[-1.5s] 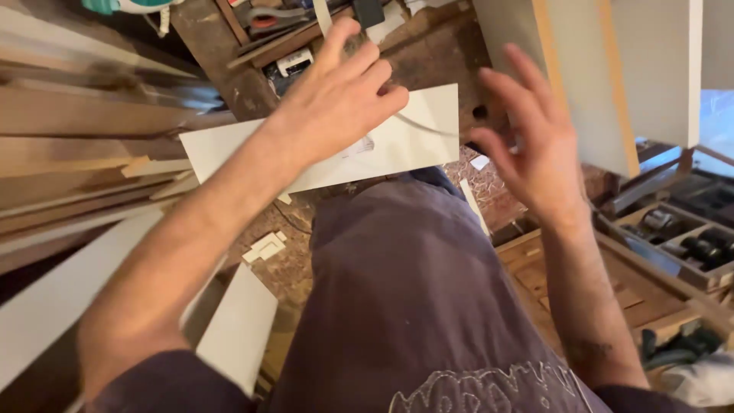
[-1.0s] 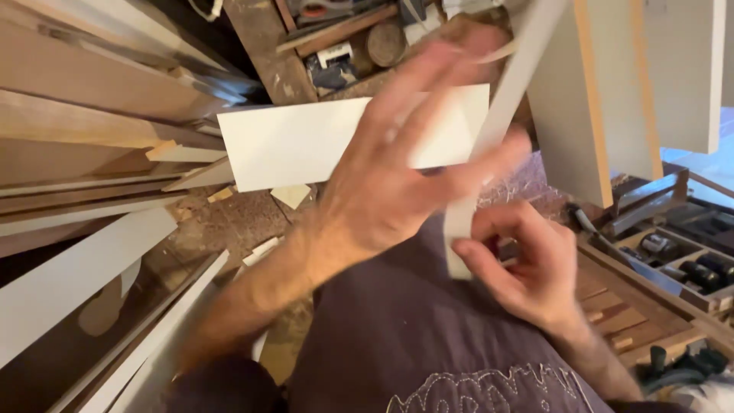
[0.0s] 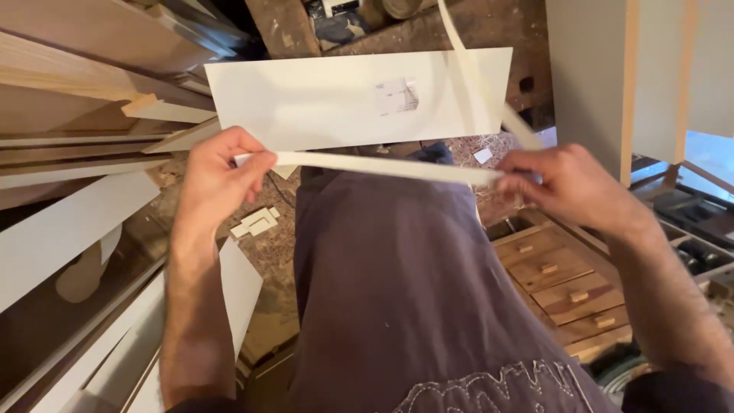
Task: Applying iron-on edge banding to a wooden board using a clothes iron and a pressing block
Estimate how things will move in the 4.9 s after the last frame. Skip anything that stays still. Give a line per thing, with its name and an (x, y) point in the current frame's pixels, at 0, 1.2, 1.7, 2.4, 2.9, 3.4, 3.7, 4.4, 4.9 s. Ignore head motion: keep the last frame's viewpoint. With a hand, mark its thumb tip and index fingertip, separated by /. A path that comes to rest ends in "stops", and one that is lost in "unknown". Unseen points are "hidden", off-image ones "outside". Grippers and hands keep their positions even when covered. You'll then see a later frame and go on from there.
white edge banding strip: (378, 166) (324, 134) (335, 148) (333, 132) (382, 130) outside hidden hidden hidden
white edge banding strip: hidden hidden hidden hidden outside outside (655, 53) outside (466, 124)
left hand: (275, 161)/(274, 163) (199, 139)/(190, 143) (188, 151)/(185, 152) (201, 136)/(164, 122) (545, 119)/(519, 124) outside unknown
right hand: (505, 186)/(502, 185) (465, 116)/(474, 114) (474, 119)/(483, 118) (481, 121)/(485, 112) (537, 120)/(534, 101) (653, 30)/(662, 6) (657, 59)/(657, 65) outside (494, 168)/(500, 37)

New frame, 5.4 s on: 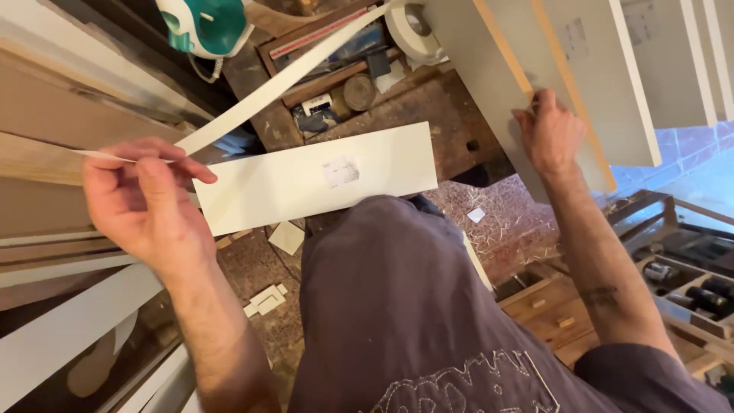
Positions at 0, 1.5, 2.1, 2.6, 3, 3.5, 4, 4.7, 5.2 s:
white edge banding strip: (270, 89) hidden (266, 306) (299, 265) (346, 191) (345, 153) (363, 227) (328, 175) (347, 181)
right hand: (516, 111)/(540, 102) (526, 112)/(545, 101) (525, 100)/(548, 84) (438, 199)/(448, 194) (452, 164)/(453, 160) (488, 135)/(485, 131) (510, 159)/(508, 163) (444, 154)/(438, 150) (462, 153)/(457, 150)

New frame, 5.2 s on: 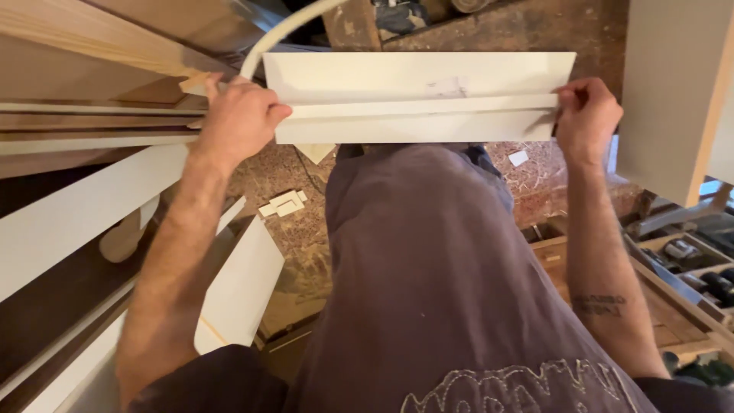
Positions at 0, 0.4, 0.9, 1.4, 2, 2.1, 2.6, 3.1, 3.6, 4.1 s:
white edge banding strip: (419, 107) (414, 105) (416, 107) (420, 105) (420, 107) (418, 108) (414, 85) (417, 39) (582, 174) outside
left hand: (293, 113)/(282, 120) (272, 101)/(265, 111) (276, 106)/(269, 104) (287, 111)/(269, 104) (285, 109)/(266, 99) (283, 108)/(266, 96) (265, 86)/(249, 77) (267, 41)/(263, 52) (560, 145)/(581, 130) (683, 123)/(683, 109)
right hand: (568, 94)/(562, 90) (562, 97)/(561, 91) (563, 95)/(576, 89) (562, 97)/(582, 91) (565, 99)/(579, 91) (565, 99)/(578, 92) (570, 96)/(572, 90) (562, 109)/(570, 96) (582, 176)/(573, 155) (688, 132)/(678, 134)

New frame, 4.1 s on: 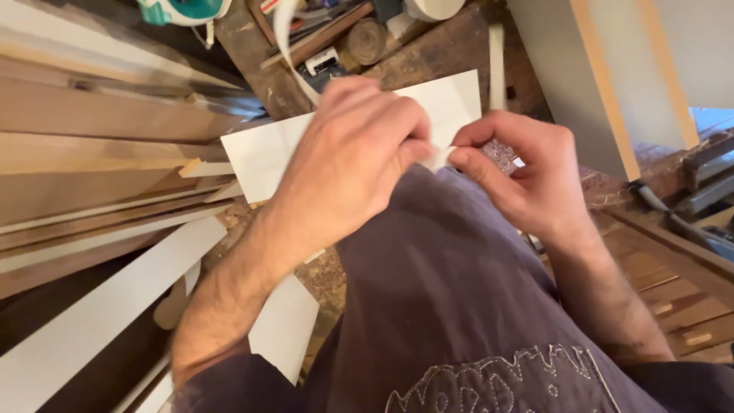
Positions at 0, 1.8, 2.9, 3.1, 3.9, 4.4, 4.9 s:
white laminated board with label: (353, 135) (353, 135) (353, 135) (353, 135) (348, 144) (332, 122) (348, 133)
white edge banding strip: (493, 120) (607, 153) outside (621, 91) (338, 114) (347, 143) (363, 141)
roll of white edge banding: (434, 7) outside outside outside hidden hidden hidden
left hand: (433, 150)/(416, 142) outside outside (585, 159)/(574, 140) (241, 133)/(220, 140) (215, 171)/(215, 178) (247, 178)/(228, 185)
right hand: (452, 153)/(457, 153) (603, 130)/(597, 135) outside outside (431, 95)/(441, 86) (476, 107)/(494, 106) (495, 92)/(502, 83)

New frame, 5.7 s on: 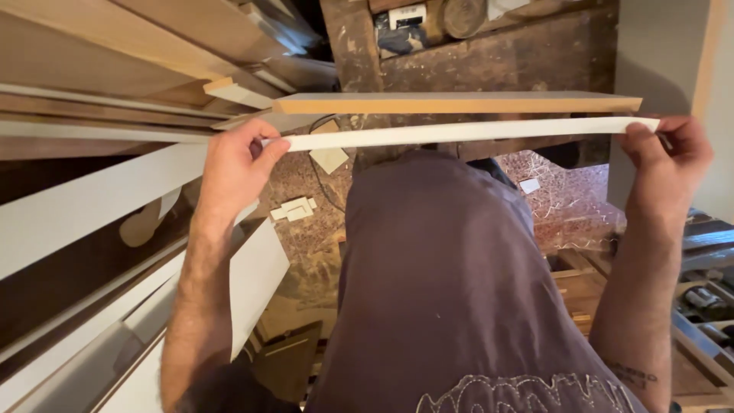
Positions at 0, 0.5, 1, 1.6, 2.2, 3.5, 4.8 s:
white edge banding strip: (459, 131) (538, 135) (491, 123) (444, 103) (446, 105) (442, 105) (436, 112)
left hand: (287, 142)/(280, 149) (404, 168)/(391, 169) (321, 134)/(322, 140) (286, 100)/(276, 105) (275, 98)/(276, 102) (271, 95)/(271, 96) (272, 104)/(271, 110)
right hand: (635, 130)/(652, 133) (682, 174)/(674, 148) (678, 139)/(676, 132) (637, 103)/(643, 111) (640, 103)/(650, 106) (636, 104)/(640, 111) (411, 121)/(412, 114)

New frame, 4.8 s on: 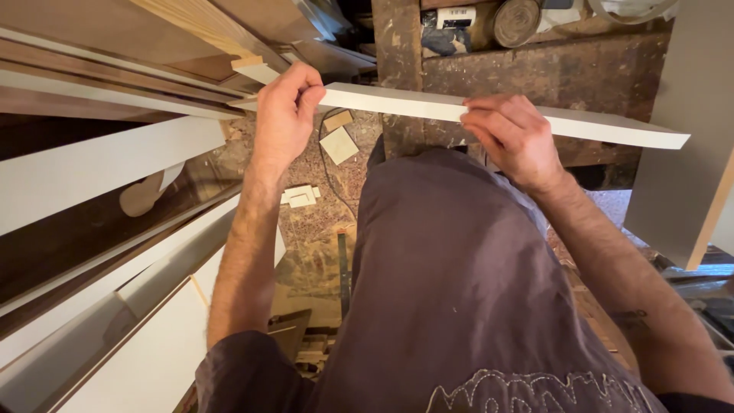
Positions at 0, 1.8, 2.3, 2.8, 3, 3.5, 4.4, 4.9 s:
white edge banding strip: (493, 117) (501, 113) (501, 117) (509, 115) (509, 115) (491, 113) (496, 113) (530, 115)
teal and white clothes iron: hidden hidden (281, 106) (279, 87) (271, 85) (226, 93) (260, 84) (336, 88)
right hand: (464, 123)/(467, 116) (469, 118)/(473, 120) (464, 121)/(471, 121) (475, 114)/(474, 122) (471, 114)/(474, 122) (464, 117)/(472, 119) (465, 116)/(472, 118) (478, 120)/(487, 120)

